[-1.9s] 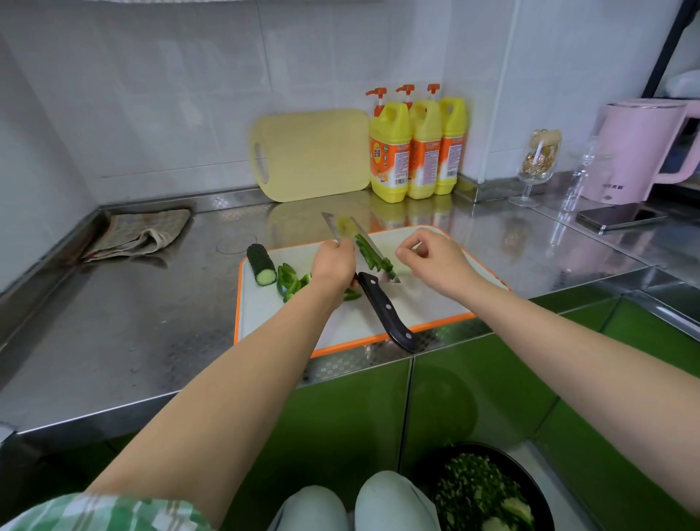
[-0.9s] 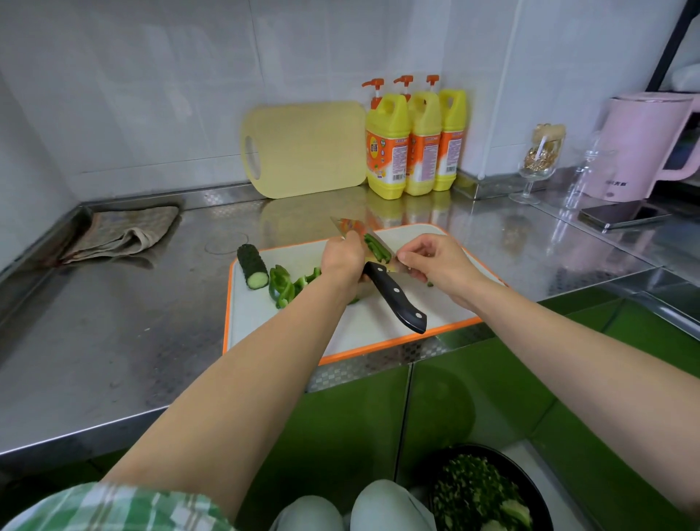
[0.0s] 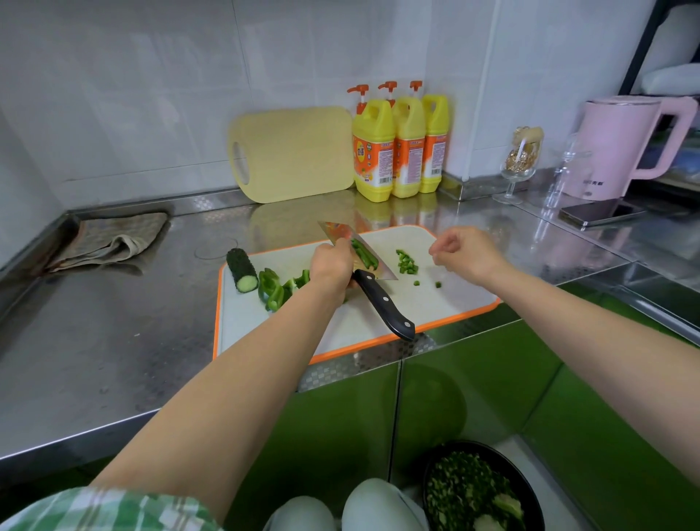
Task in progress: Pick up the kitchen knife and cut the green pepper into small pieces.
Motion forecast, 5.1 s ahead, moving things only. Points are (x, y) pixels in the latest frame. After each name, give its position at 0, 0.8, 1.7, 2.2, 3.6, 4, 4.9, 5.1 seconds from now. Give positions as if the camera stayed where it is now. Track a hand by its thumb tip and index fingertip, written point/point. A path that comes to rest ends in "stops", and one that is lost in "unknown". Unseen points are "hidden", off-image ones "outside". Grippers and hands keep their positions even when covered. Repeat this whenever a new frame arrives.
black-handled kitchen cleaver: (366, 267) (331, 263) (350, 271) (326, 276) (382, 261) (387, 256) (371, 265) (368, 265)
small bunch of thin green pepper strips: (364, 254) (332, 250) (352, 255) (338, 260) (360, 287) (361, 278) stops
left hand: (340, 245)/(347, 254) (306, 252)/(319, 253) (327, 242)/(338, 256) (307, 246)/(315, 261) (349, 281)/(359, 274) (359, 275)/(352, 271) (347, 276)/(348, 275) (344, 277)/(348, 277)
right hand: (435, 259)/(430, 258) (387, 284)/(373, 273) (367, 251)/(376, 246) (354, 271)/(348, 276) (400, 269)/(402, 281) (407, 276)/(411, 283) (396, 277)/(398, 297) (389, 280)/(389, 293)

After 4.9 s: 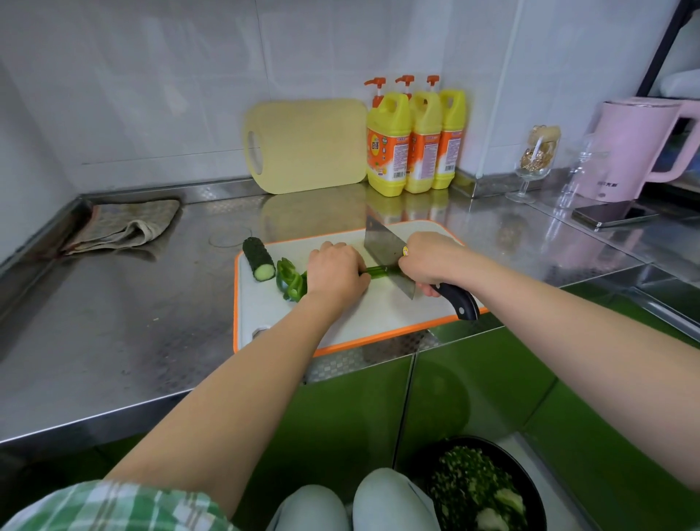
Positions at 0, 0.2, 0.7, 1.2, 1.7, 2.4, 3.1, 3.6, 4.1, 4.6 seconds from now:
black-handled kitchen cleaver: (392, 257) (388, 257) (393, 247) (386, 250) (381, 251) (377, 251) (370, 250) (363, 251) (364, 256) (364, 257)
small bunch of thin green pepper strips: (374, 272) (376, 271) (375, 270) (371, 271) (368, 272) (364, 273) stops
left hand: (364, 268)/(364, 267) (361, 269)/(365, 269) (360, 267)/(361, 271) (358, 268)/(361, 271) (358, 270)/(359, 273) (354, 271)/(358, 269) (354, 272)/(354, 261) (344, 271)/(349, 273) stops
right hand: (416, 270)/(418, 290) (408, 273)/(408, 286) (412, 253)/(414, 265) (403, 257)/(406, 279) (400, 264)/(401, 281) (398, 265)/(401, 286) (392, 258)/(395, 275) (382, 266)/(385, 280) (389, 278)/(390, 294) (391, 281)/(391, 293)

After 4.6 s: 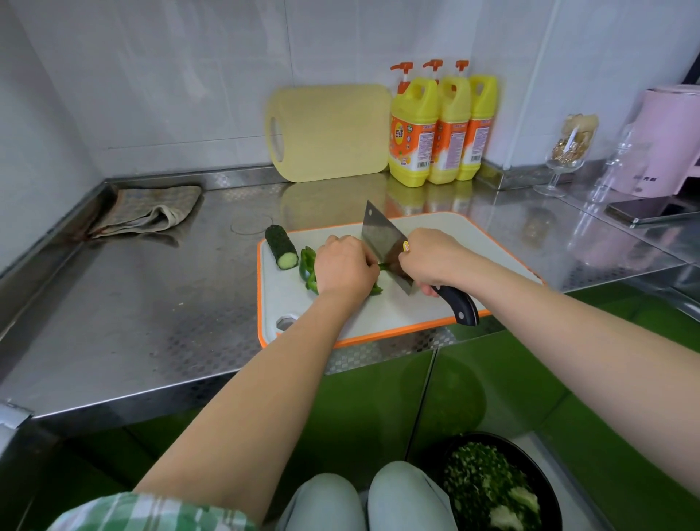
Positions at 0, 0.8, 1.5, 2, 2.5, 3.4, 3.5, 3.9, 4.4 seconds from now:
black-handled kitchen cleaver: (390, 247) (389, 248) (401, 237) (422, 251) (418, 254) (439, 251) (446, 246) (415, 255) (410, 255)
large green pepper piece: (375, 289) (375, 289) (375, 289) (366, 280) (369, 280) (390, 264) (395, 266) (393, 278) (391, 278)
left hand: (367, 261)/(369, 266) (369, 261)/(366, 267) (355, 243)/(362, 251) (354, 257)/(339, 248) (357, 262)/(342, 255) (369, 242)/(346, 261) (373, 245)/(348, 264) (374, 260)/(346, 272) (375, 261)/(347, 269)
right hand: (417, 273)/(418, 286) (415, 264)/(417, 282) (419, 249)/(419, 272) (440, 268)/(440, 285) (436, 266)/(437, 289) (455, 262)/(455, 278) (462, 261)/(463, 276) (437, 261)/(441, 281) (432, 259)/(439, 281)

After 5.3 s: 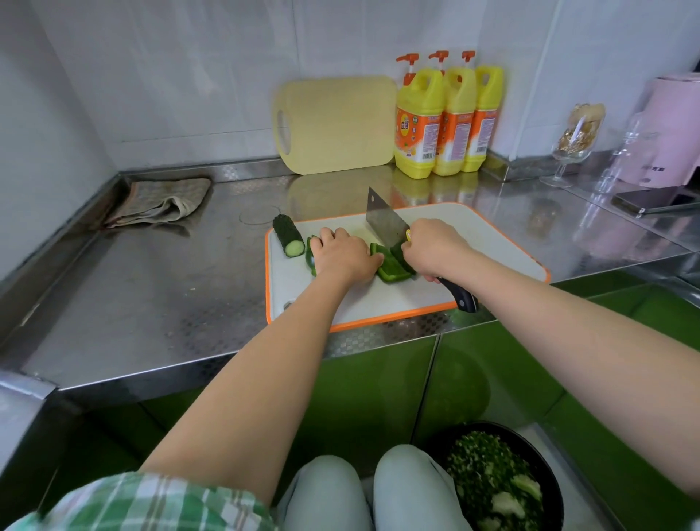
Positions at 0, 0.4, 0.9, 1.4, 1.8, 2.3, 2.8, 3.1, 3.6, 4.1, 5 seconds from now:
black-handled kitchen cleaver: (393, 232) (408, 241) (404, 247) (415, 233) (410, 249) (393, 239) (408, 245) (407, 250) (392, 238) (404, 227) (389, 239)
right hand: (414, 248)/(417, 262) (437, 264)/(439, 278) (430, 269)/(435, 284) (428, 245)/(434, 269) (435, 264)/(439, 282) (414, 267)/(415, 277) (430, 254)/(433, 275) (431, 269)/(434, 289) (411, 265)/(410, 275) (419, 238)/(424, 257) (409, 270)/(417, 280)

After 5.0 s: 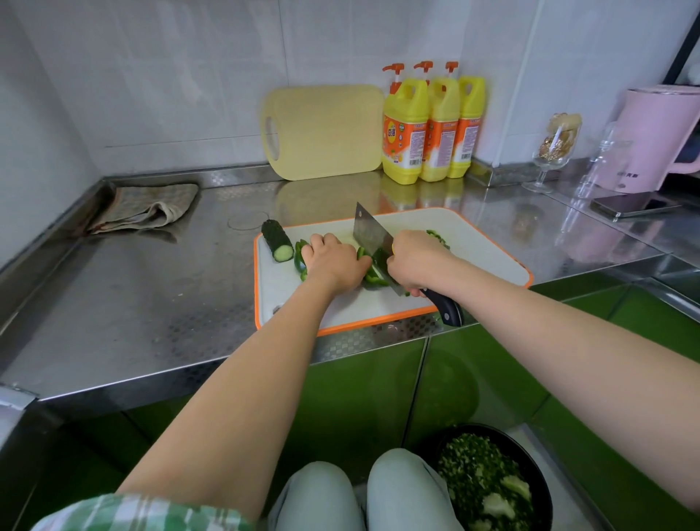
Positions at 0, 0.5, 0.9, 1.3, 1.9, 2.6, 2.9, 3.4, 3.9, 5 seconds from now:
black-handled kitchen cleaver: (377, 243) (392, 245) (387, 251) (375, 243) (386, 239) (377, 247) (371, 245) (374, 246) (375, 237) (375, 249)
right hand: (397, 273)/(405, 283) (415, 258)/(419, 277) (413, 272)/(416, 289) (396, 269)/(395, 275) (412, 260)/(411, 277) (403, 281)/(406, 284) (410, 289)/(407, 288) (406, 281)/(404, 285) (392, 260)/(395, 268) (398, 282)/(397, 287)

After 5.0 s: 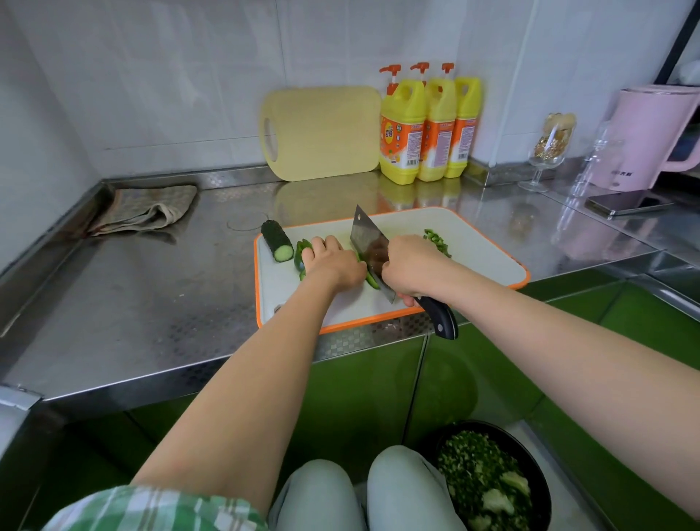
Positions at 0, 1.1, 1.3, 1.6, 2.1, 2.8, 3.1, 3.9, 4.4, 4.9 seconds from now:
black-handled kitchen cleaver: (374, 247) (358, 237) (372, 239) (397, 211) (443, 213) (443, 225) (441, 224) (411, 266) (431, 248) (431, 242)
large green pepper piece: (370, 276) (369, 272) (371, 274) (381, 268) (386, 271) (386, 270) (385, 265) (349, 195) (368, 224) (376, 237)
left hand: (360, 259)/(345, 261) (356, 266)/(345, 263) (359, 259)/(346, 261) (360, 247)/(345, 258) (369, 277)/(399, 254) (377, 280)/(377, 263) (379, 274)/(371, 260) (357, 203)/(351, 215) (370, 228)/(356, 232) (374, 238)/(359, 237)
right hand: (397, 280)/(397, 285) (394, 277)/(390, 279) (388, 268)/(389, 271) (401, 226)/(401, 242) (442, 227)/(448, 238) (444, 238)/(449, 251) (443, 238)/(450, 250) (421, 275)/(438, 286) (444, 262)/(452, 276) (444, 253)/(454, 267)

